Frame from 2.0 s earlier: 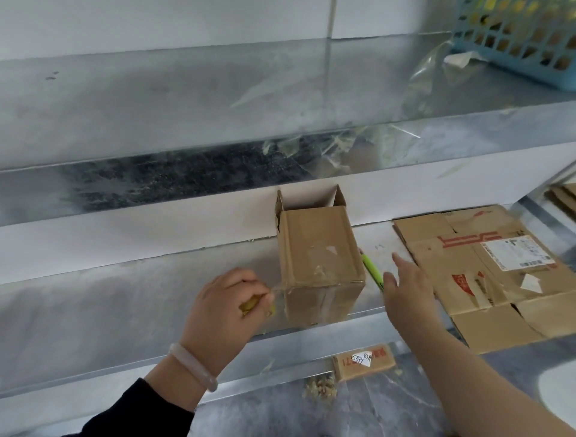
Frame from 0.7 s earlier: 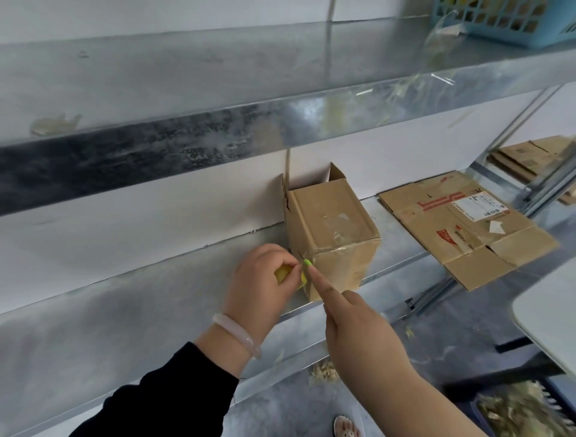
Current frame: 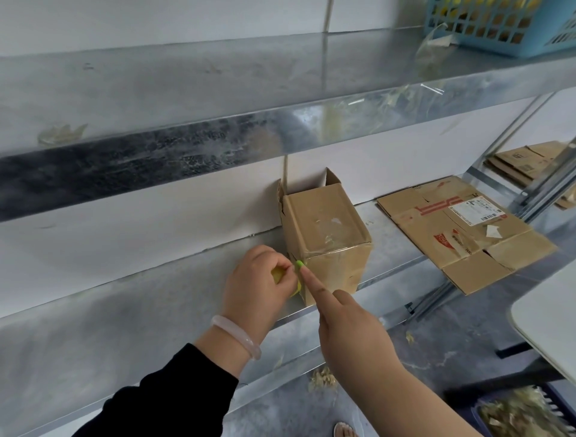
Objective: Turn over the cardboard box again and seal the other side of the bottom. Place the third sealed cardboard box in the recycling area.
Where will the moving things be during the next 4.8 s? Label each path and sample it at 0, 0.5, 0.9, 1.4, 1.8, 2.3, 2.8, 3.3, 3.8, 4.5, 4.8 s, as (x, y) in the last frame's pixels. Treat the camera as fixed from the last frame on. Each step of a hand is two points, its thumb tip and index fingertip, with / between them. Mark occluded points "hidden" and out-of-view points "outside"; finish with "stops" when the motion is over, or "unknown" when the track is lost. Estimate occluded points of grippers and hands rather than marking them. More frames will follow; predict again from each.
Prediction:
small brown cardboard box: (325, 238) (325, 238) (325, 238) (325, 238) (325, 238) (336, 228) (331, 233) (332, 233) (336, 232) stops
yellow tape roll: (284, 277) (284, 280) (251, 279) (226, 296) (208, 307) stops
green utility knife: (301, 268) (305, 263) (317, 266) (384, 235) (374, 243) (426, 233) stops
left hand: (291, 267)/(286, 270) (295, 273)/(291, 276) (259, 268)/(257, 271) (234, 282)/(234, 288) (247, 316)/(249, 312) (329, 237)/(294, 222) (311, 244)/(295, 227) (312, 246)/(299, 228) (354, 234)/(323, 221) (351, 249)/(312, 220) (340, 250)/(315, 224)
right hand: (324, 307)/(317, 260) (325, 307)/(313, 257) (336, 312)/(314, 267) (391, 249)/(383, 234) (370, 248)/(363, 230) (364, 228)/(359, 207) (360, 232)/(355, 213) (362, 234)/(357, 215) (355, 226)/(346, 211) (368, 242)/(365, 203) (371, 236)/(361, 206)

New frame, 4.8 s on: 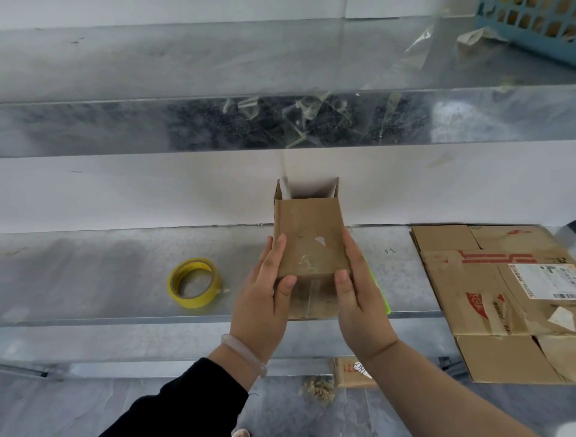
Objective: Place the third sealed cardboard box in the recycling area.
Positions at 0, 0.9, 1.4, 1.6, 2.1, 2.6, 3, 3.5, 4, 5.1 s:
small brown cardboard box: (310, 250) (311, 283) (292, 266) (294, 266) (294, 263) (291, 261) (296, 260) (297, 263) (298, 263) (298, 257)
left hand: (292, 270)/(279, 234) (229, 264)/(243, 258) (247, 257)/(227, 218) (257, 261)/(246, 225) (268, 236)/(263, 209) (289, 253)/(288, 219) (285, 243)/(263, 208) (267, 237)/(255, 207) (274, 235)/(242, 211) (249, 268)/(238, 235)
right hand: (339, 267)/(345, 230) (350, 277)/(384, 239) (327, 236)/(353, 206) (328, 245)/(347, 209) (318, 237)/(326, 209) (294, 256)/(292, 221) (309, 237)/(322, 208) (321, 233)/(326, 208) (304, 233)/(348, 214) (345, 263)/(340, 236)

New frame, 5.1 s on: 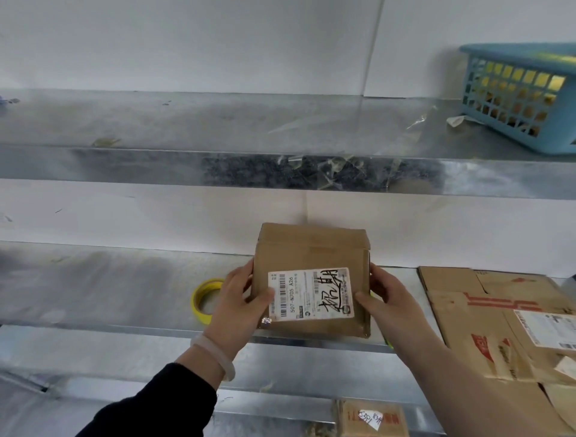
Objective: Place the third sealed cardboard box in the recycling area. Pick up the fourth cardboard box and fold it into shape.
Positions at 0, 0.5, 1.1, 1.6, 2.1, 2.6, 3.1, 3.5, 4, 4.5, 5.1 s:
small brown cardboard box: (313, 282) (310, 300) (308, 294) (308, 292) (282, 286) (59, 311) outside outside outside outside outside
left hand: (270, 288)/(263, 258) (251, 271)/(259, 280) (294, 299)/(264, 261) (246, 272)/(255, 290) (204, 270)/(215, 265) outside outside outside outside outside outside
right hand: (355, 291)/(352, 265) (363, 273)/(359, 287) (324, 297)/(352, 284) (374, 271)/(367, 290) (349, 265)/(339, 275) (86, 275)/(54, 275) outside outside outside outside outside/(37, 276)

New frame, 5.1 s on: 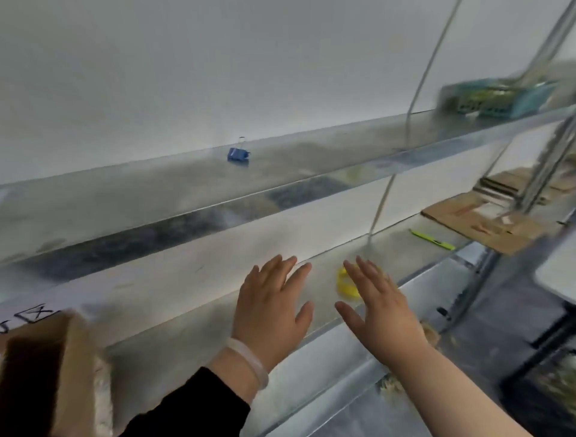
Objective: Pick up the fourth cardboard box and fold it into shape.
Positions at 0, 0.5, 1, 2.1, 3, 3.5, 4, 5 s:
cardboard box with red print and white label: (481, 221) (481, 221) (481, 221) (487, 224) (440, 214) (442, 206) (462, 197) (449, 207)
left hand: (311, 304)/(305, 272) (488, 258)/(472, 237) (496, 222)/(485, 207) (467, 223)/(463, 223) (419, 227)/(403, 200) (410, 205)/(401, 188) (441, 187)/(418, 175) (437, 192)/(427, 190)
right hand: (336, 302)/(347, 263) (522, 259)/(530, 231) (534, 226)/(542, 211) (508, 211)/(508, 214) (470, 212)/(471, 197) (469, 200)/(456, 181) (483, 185)/(477, 157) (461, 186)/(460, 180)

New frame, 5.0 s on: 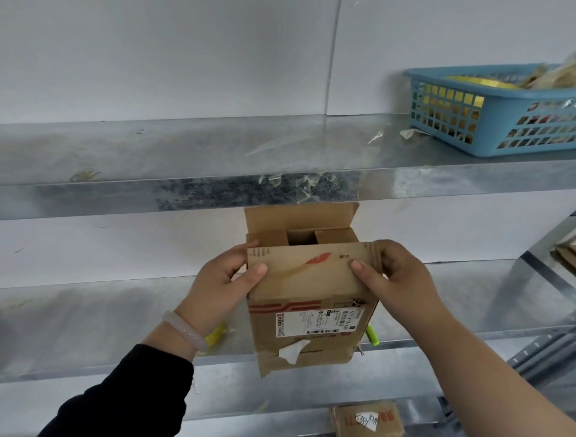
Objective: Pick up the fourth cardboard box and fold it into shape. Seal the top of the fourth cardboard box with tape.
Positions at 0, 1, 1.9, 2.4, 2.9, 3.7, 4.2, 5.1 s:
cardboard box with red print and white label: (311, 290) (323, 305) (312, 297) (339, 293) (364, 290) (367, 292) (361, 295) (358, 302)
yellow tape roll: (212, 332) (212, 332) (212, 332) (212, 332) (212, 332) (212, 332) (257, 269) (373, 242)
left hand: (268, 261)/(272, 250) (288, 297)/(289, 258) (291, 280)/(294, 258) (325, 279)/(322, 254) (350, 271)/(347, 251) (252, 318)/(238, 303) (258, 273)/(258, 271) (373, 217)/(384, 226)
right hand: (351, 262)/(359, 251) (342, 287)/(347, 249) (324, 276)/(320, 253) (352, 279)/(350, 253) (381, 279)/(373, 247) (389, 268)/(368, 244) (380, 269)/(365, 243) (378, 272)/(369, 245)

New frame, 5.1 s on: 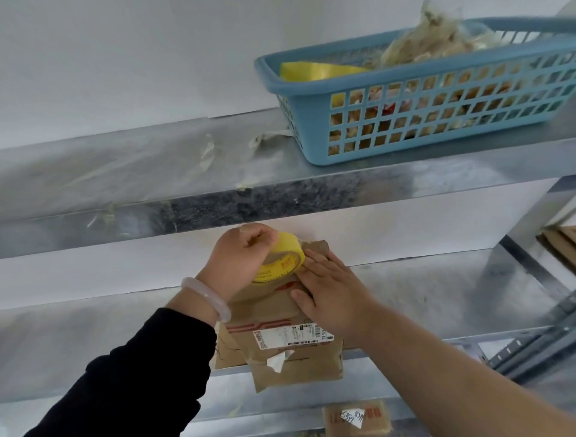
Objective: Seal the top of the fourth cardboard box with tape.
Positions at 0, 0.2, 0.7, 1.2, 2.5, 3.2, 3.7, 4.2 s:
yellow tape roll: (275, 258) (273, 256) (285, 262) (295, 263) (271, 262) (297, 260) (297, 257) (305, 259)
left hand: (274, 229)/(280, 241) (268, 225)/(278, 236) (293, 235)/(296, 246) (314, 241)/(309, 245) (289, 248)/(282, 245) (314, 246)/(319, 244) (310, 254)/(307, 239) (319, 255)/(313, 246)
right hand: (291, 288)/(290, 255) (291, 286)/(291, 254) (313, 247)/(307, 271) (341, 237)/(334, 252) (333, 244)/(324, 257) (370, 260)/(359, 264) (369, 266)/(359, 272) (343, 285)/(336, 297)

